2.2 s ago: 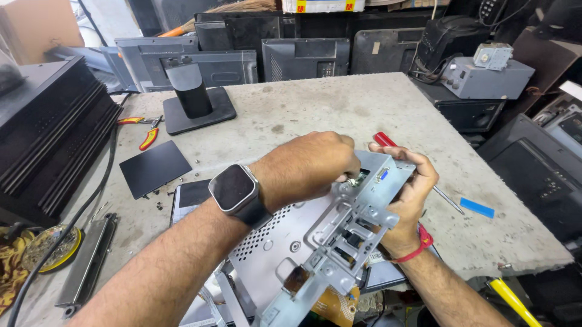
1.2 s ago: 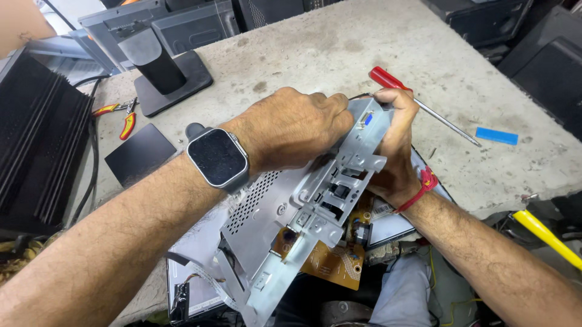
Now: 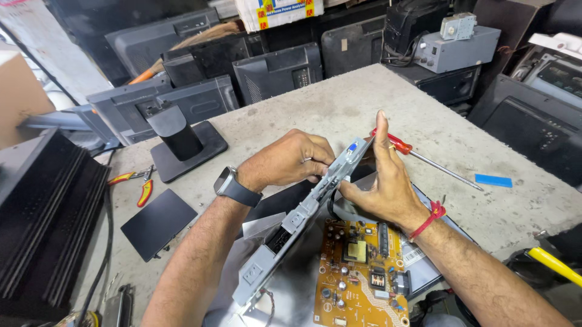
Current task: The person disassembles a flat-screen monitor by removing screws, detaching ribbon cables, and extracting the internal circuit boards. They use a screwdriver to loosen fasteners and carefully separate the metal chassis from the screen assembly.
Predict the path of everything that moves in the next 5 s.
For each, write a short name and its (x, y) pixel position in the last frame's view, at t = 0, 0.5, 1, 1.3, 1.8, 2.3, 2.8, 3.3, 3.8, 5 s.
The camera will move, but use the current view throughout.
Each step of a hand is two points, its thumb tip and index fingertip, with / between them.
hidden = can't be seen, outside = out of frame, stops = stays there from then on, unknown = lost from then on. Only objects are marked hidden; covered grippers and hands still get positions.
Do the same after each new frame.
perforated silver metal chassis: (300, 218) (304, 219) (289, 220) (290, 213) (276, 210) (278, 209) (287, 210) (289, 214) (308, 219) (289, 216)
left hand: (328, 175)/(340, 169) (318, 170)/(328, 165) (316, 172)/(313, 166) (299, 145)/(305, 144) (306, 131)/(321, 156) (319, 142)/(331, 150) (323, 150)/(332, 154) (324, 149)/(332, 160) (327, 161)/(333, 162) (316, 176)/(323, 169)
right hand: (342, 187)/(387, 113) (342, 189)/(382, 113) (333, 188)/(364, 113) (340, 182)/(375, 111) (339, 200)/(367, 182) (334, 191)/(338, 195) (331, 175)/(341, 188) (333, 172)/(342, 190) (335, 179)/(347, 195) (330, 184)/(353, 115)

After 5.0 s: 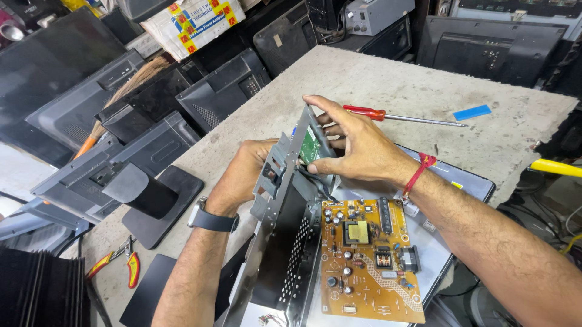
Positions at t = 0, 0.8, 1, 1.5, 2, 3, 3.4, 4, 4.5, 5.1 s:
perforated silver metal chassis: (284, 223) (287, 224) (290, 222) (286, 224) (282, 222) (290, 213) (297, 225) stops
orange and green power circuit board: (369, 259) (369, 259) (369, 259) (369, 259) (395, 262) (434, 304) (436, 318) (419, 317) (426, 295) (435, 293)
left hand: (295, 172)/(298, 163) (279, 145)/(283, 136) (271, 163)/(273, 125) (292, 207)/(273, 140) (278, 192)/(268, 124) (323, 240)/(316, 209) (348, 282)/(311, 250) outside outside outside
right hand: (312, 175)/(307, 99) (316, 170)/(318, 99) (323, 175)/(337, 96) (312, 182)/(326, 178) (341, 177)/(339, 173) (424, 227)/(417, 217) (473, 283)/(456, 227) (475, 295)/(454, 266) (474, 282)/(468, 262) (469, 281)/(469, 258)

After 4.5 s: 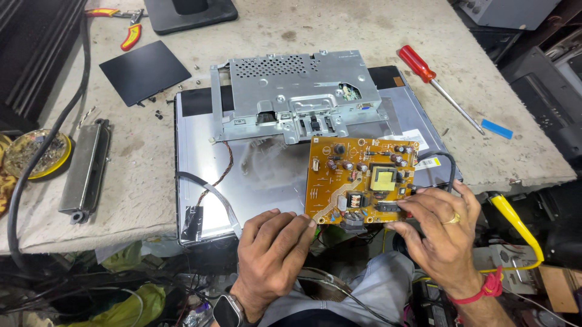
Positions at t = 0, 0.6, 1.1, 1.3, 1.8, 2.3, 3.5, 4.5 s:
orange and green power circuit board: (361, 180) (367, 181) (364, 177) (365, 177) (361, 176) (362, 177) (359, 173) (345, 174)
left hand: (308, 239)/(311, 222) (314, 231)/(318, 217) (310, 230)/(317, 216) (308, 229)/(316, 216) (313, 221)/(318, 212) (315, 219)/(318, 211) (315, 220)/(318, 211) (312, 224)/(313, 214)
right hand: (392, 223)/(402, 205) (389, 220)/(406, 202) (390, 221)/(408, 201) (390, 223)/(414, 202) (400, 222)/(417, 205) (404, 218)/(428, 198) (385, 214)/(411, 146) (364, 231)/(366, 147)

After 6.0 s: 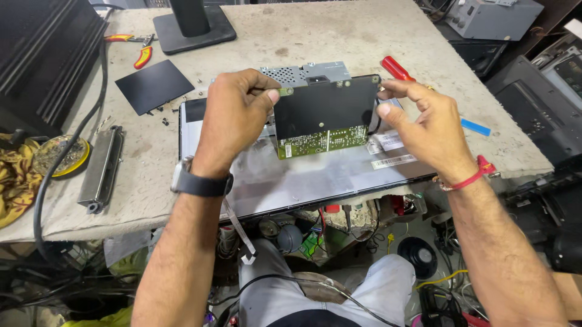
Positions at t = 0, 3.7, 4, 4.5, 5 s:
smartphone in beige case: hidden hidden (431, 286) (179, 320) outside
left hand: (273, 94)/(274, 88) (385, 227)/(382, 183) (393, 269)/(382, 238) (176, 306)/(206, 303) outside
right hand: (383, 109)/(385, 84) (419, 243)/(441, 242) (425, 287)/(447, 276) (312, 306)/(310, 304) (313, 276)/(298, 262)

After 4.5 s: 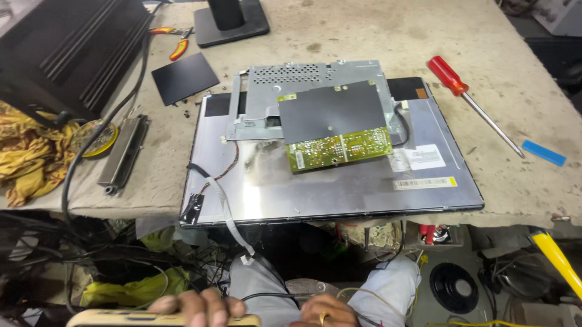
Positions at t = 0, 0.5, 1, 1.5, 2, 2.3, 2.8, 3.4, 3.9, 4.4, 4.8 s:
smartphone in beige case: (159, 320) outside outside outside outside hidden hidden hidden hidden hidden hidden
left hand: (161, 304)/(186, 308) outside outside/(105, 298) outside/(124, 292) outside/(91, 314) outside/(112, 291) outside/(128, 253) (90, 119)/(101, 117) (152, 72)/(145, 66) (139, 84)/(134, 76) (277, 94)/(256, 63)
right hand: (303, 323)/(302, 319) (314, 288)/(301, 270) outside outside outside outside (333, 266)/(355, 221) (342, 210)/(367, 174) (326, 241)/(352, 216) (296, 225)/(305, 219) (293, 222)/(297, 194)

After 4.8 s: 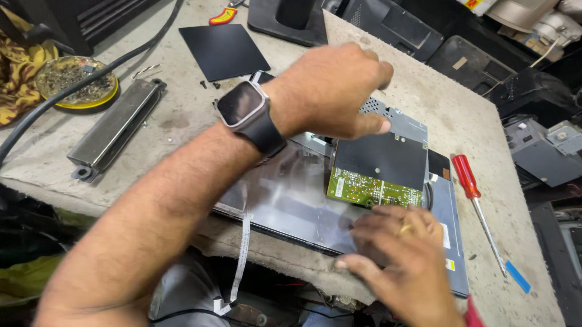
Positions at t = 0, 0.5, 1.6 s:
left hand: (378, 125)/(366, 84) (324, 207)/(380, 100) (324, 192)/(388, 98)
right hand: (345, 259)/(360, 232) (416, 153)/(426, 127) (383, 215)/(410, 118)

